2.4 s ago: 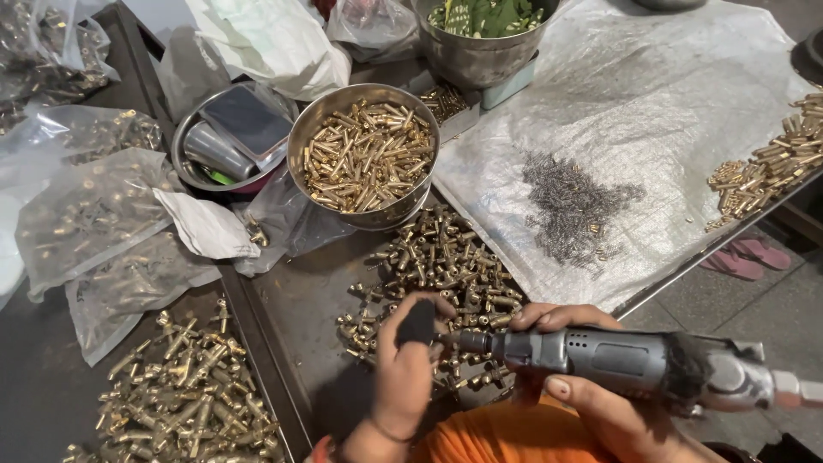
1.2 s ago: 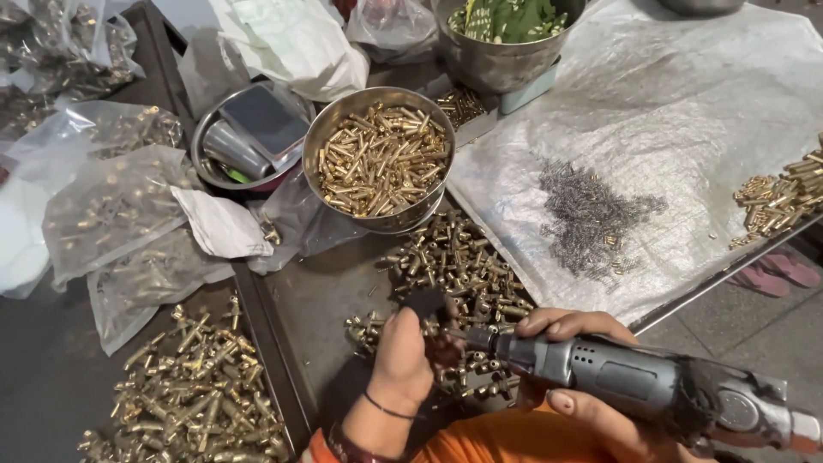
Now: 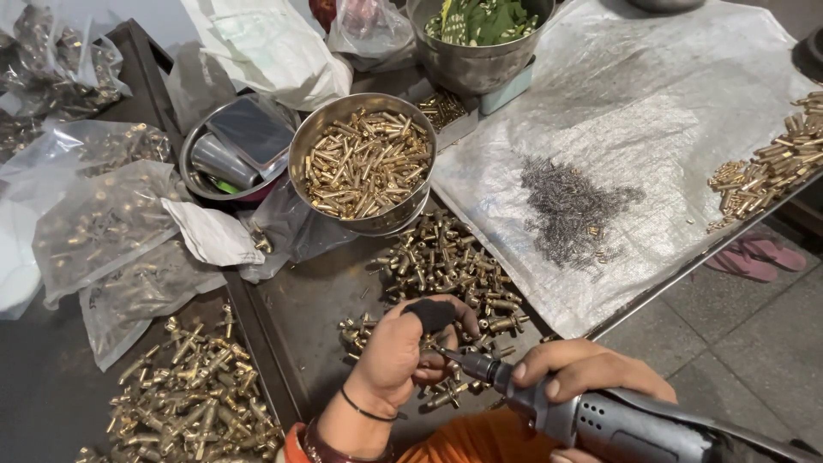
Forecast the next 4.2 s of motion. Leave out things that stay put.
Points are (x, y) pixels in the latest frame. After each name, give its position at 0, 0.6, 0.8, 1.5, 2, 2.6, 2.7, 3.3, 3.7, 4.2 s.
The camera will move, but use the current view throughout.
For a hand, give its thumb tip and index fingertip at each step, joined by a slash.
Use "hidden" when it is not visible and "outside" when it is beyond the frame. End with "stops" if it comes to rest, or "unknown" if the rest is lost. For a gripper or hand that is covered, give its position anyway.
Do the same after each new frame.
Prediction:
grey electric screwdriver: (637, 428) (629, 430) (615, 438) (633, 406) (598, 405) (602, 396) (606, 399) (630, 412) (607, 435) (600, 443)
brass valve body: hidden hidden hidden hidden hidden (441, 356) (441, 357) (432, 360) (439, 364) (441, 379)
left hand: (444, 305)/(469, 330) (453, 303)/(479, 327) (453, 303)/(479, 327) (334, 356)/(338, 361) (360, 333)/(367, 312) (444, 324)/(453, 335) (440, 327)/(458, 339) (423, 321)/(457, 340) (432, 321)/(459, 339) (441, 338)/(466, 359)
right hand: (545, 446)/(555, 391) (585, 413)/(568, 394) (582, 426)/(563, 413) (550, 411)/(560, 363) (526, 422)/(526, 375) (533, 411)/(535, 358) (535, 416)/(538, 360) (593, 401)/(564, 373) (574, 427)/(561, 419) (569, 441)/(555, 435)

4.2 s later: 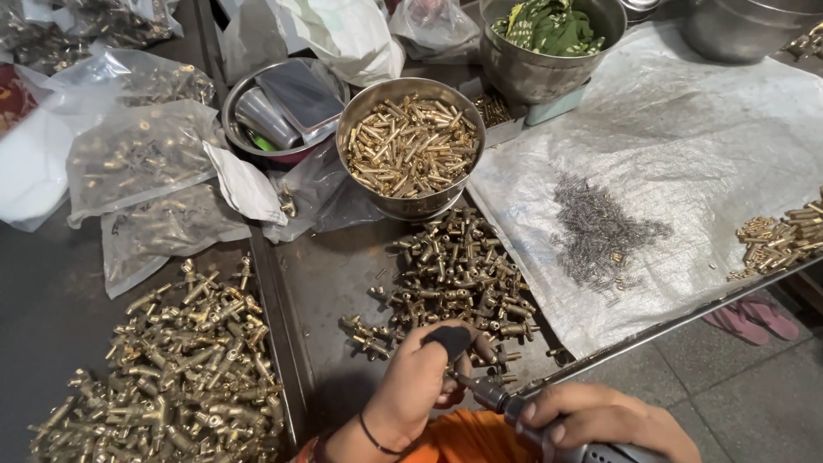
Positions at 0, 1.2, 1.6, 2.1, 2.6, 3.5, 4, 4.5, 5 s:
grey electric screwdriver: (611, 455) (631, 421) (641, 428) (612, 454) (612, 452) (616, 439) (607, 436) (624, 412) (620, 423)
brass valve body: (451, 369) (453, 360) (447, 359) (456, 367) (428, 358) hidden hidden hidden hidden
brass valve body: hidden (354, 324) (354, 324) (354, 324) (354, 324) (369, 314) (375, 310) (456, 355) (455, 353)
left hand: (458, 329)/(479, 354) (461, 327)/(474, 337) (451, 314)/(473, 353) (459, 332)/(484, 350) (399, 350)/(411, 349) (354, 322)/(368, 296) (364, 326)/(376, 302) (458, 325)/(469, 344) (456, 322)/(472, 352)
right hand: (580, 448)/(564, 440) (554, 426)/(567, 370) (589, 423)/(579, 379) (580, 451)/(569, 441) (599, 454)/(571, 433) (597, 428)/(565, 413) (579, 419)/(550, 409) (554, 421)/(566, 365) (614, 404)/(566, 392)

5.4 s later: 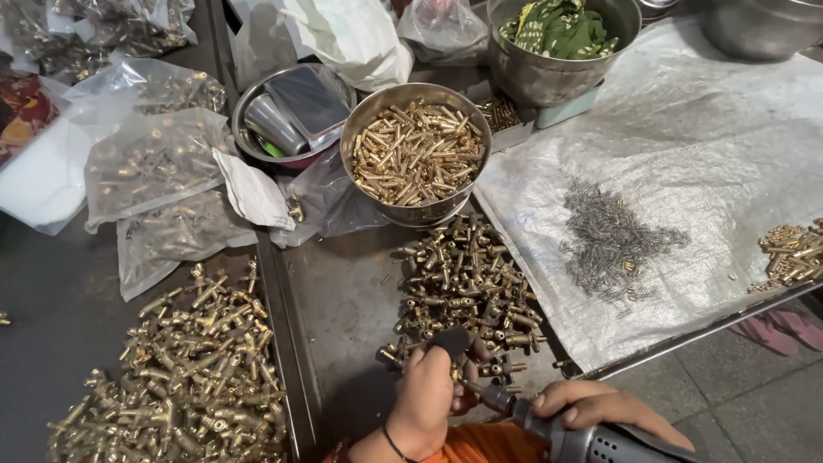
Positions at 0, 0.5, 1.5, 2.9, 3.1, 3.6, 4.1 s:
grey electric screwdriver: (628, 449) (596, 462) (613, 461) (622, 443) stops
brass valve body: hidden hidden hidden (453, 370) (457, 377) (462, 385) (456, 373)
left hand: (456, 336)/(478, 359) (463, 347)/(485, 361) (392, 368)/(381, 366) (458, 342)/(475, 363) (463, 352)/(480, 371) (473, 358)/(485, 377) (463, 346)/(481, 368)
right hand: (645, 427)/(575, 416) outside/(566, 449) (598, 452)/(564, 432) (597, 433)/(565, 404) (591, 435)/(561, 407) (596, 432)/(563, 403) (600, 429)/(564, 405)

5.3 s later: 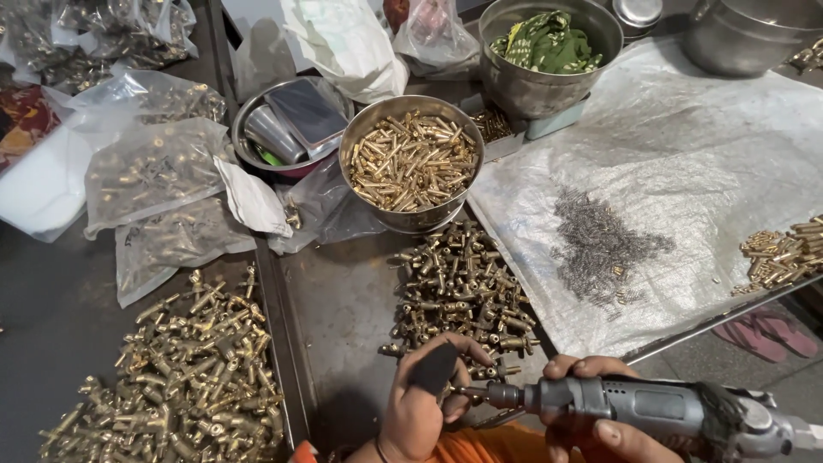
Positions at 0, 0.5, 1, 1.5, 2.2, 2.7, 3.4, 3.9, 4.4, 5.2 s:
grey electric screwdriver: (643, 408) (645, 408) (647, 405) (575, 417) (535, 397) (535, 397) (535, 397) hidden hidden (549, 400)
brass valve body: (449, 390) (460, 390) (443, 382) (415, 369) (447, 391) (493, 347) (515, 346) (516, 350) (519, 357) (528, 358)
left hand: (444, 341)/(479, 365) (458, 372)/(482, 359) (442, 349)/(468, 355) (406, 329)/(445, 349) (452, 346)/(478, 380) (502, 317)/(528, 334) (526, 308)/(554, 341) (523, 315)/(545, 319) (527, 319)/(548, 317) (545, 321)/(567, 325)
right hand: (604, 425)/(583, 366) (606, 422)/(580, 365) (604, 427)/(587, 364) (551, 411)/(541, 374) (653, 322)/(648, 307) (777, 266)/(776, 264) (755, 259)/(750, 257) (541, 365)/(544, 350) (538, 368)/(545, 354) (563, 395)/(558, 373)

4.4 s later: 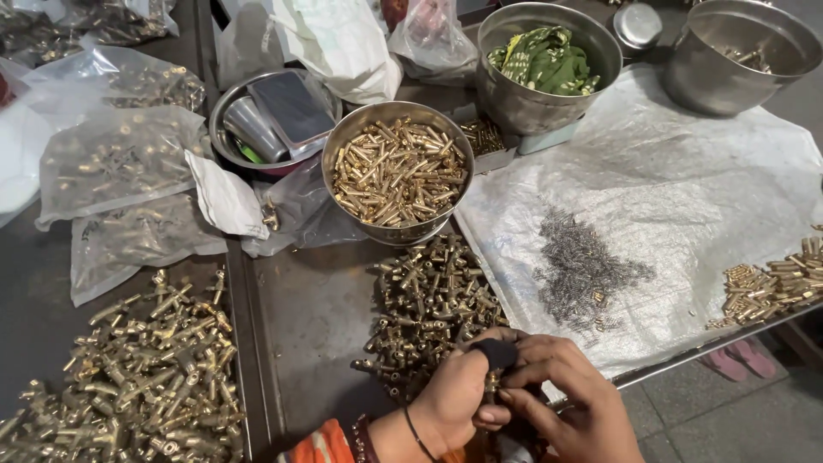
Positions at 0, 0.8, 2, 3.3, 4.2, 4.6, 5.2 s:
grey electric screwdriver: hidden (520, 419) (604, 442) (639, 428) (632, 432) (635, 432) (605, 423)
brass valve body: (492, 383) (501, 387) (444, 408) (444, 438) (467, 446) hidden hidden
left hand: (504, 345)/(525, 344) (521, 349)/(543, 355) (451, 379)/(476, 376) (444, 392)/(483, 399) (449, 437)/(485, 401) (392, 428)/(412, 381) (362, 379)/(369, 361)
right hand: (511, 397)/(519, 383) (534, 417)/(531, 395) (594, 455)/(575, 428) (610, 437)/(586, 389) (609, 432)/(575, 394) (595, 433)/(575, 393) (554, 430)/(548, 389)

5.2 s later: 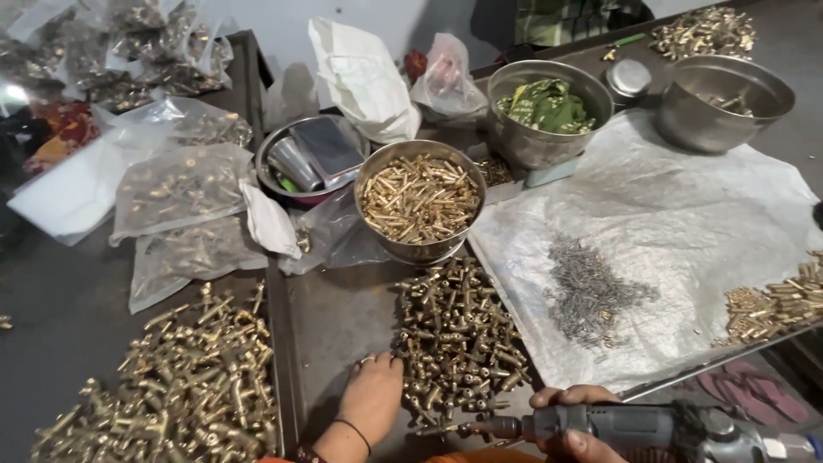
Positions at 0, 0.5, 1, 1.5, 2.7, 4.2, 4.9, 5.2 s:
grey electric screwdriver: (624, 431) (626, 438) (625, 442) (605, 429) (624, 408) (688, 369) (659, 427) (660, 438)
brass valve body: hidden hidden hidden (393, 362) (438, 388) hidden hidden hidden
left hand: (387, 388)/(394, 371) (369, 392)/(370, 363) (386, 392)/(393, 353) (394, 365)/(401, 352) (439, 342)/(471, 359) (345, 369)/(334, 347) (423, 349)/(433, 331) (418, 340)/(425, 322)
right hand: (573, 432)/(566, 395) (562, 445)/(566, 401) (552, 445)/(566, 406) (592, 416)/(549, 394) (591, 417)/(576, 379) (633, 394)/(626, 356) (655, 430)/(621, 399) (607, 452)/(610, 404)

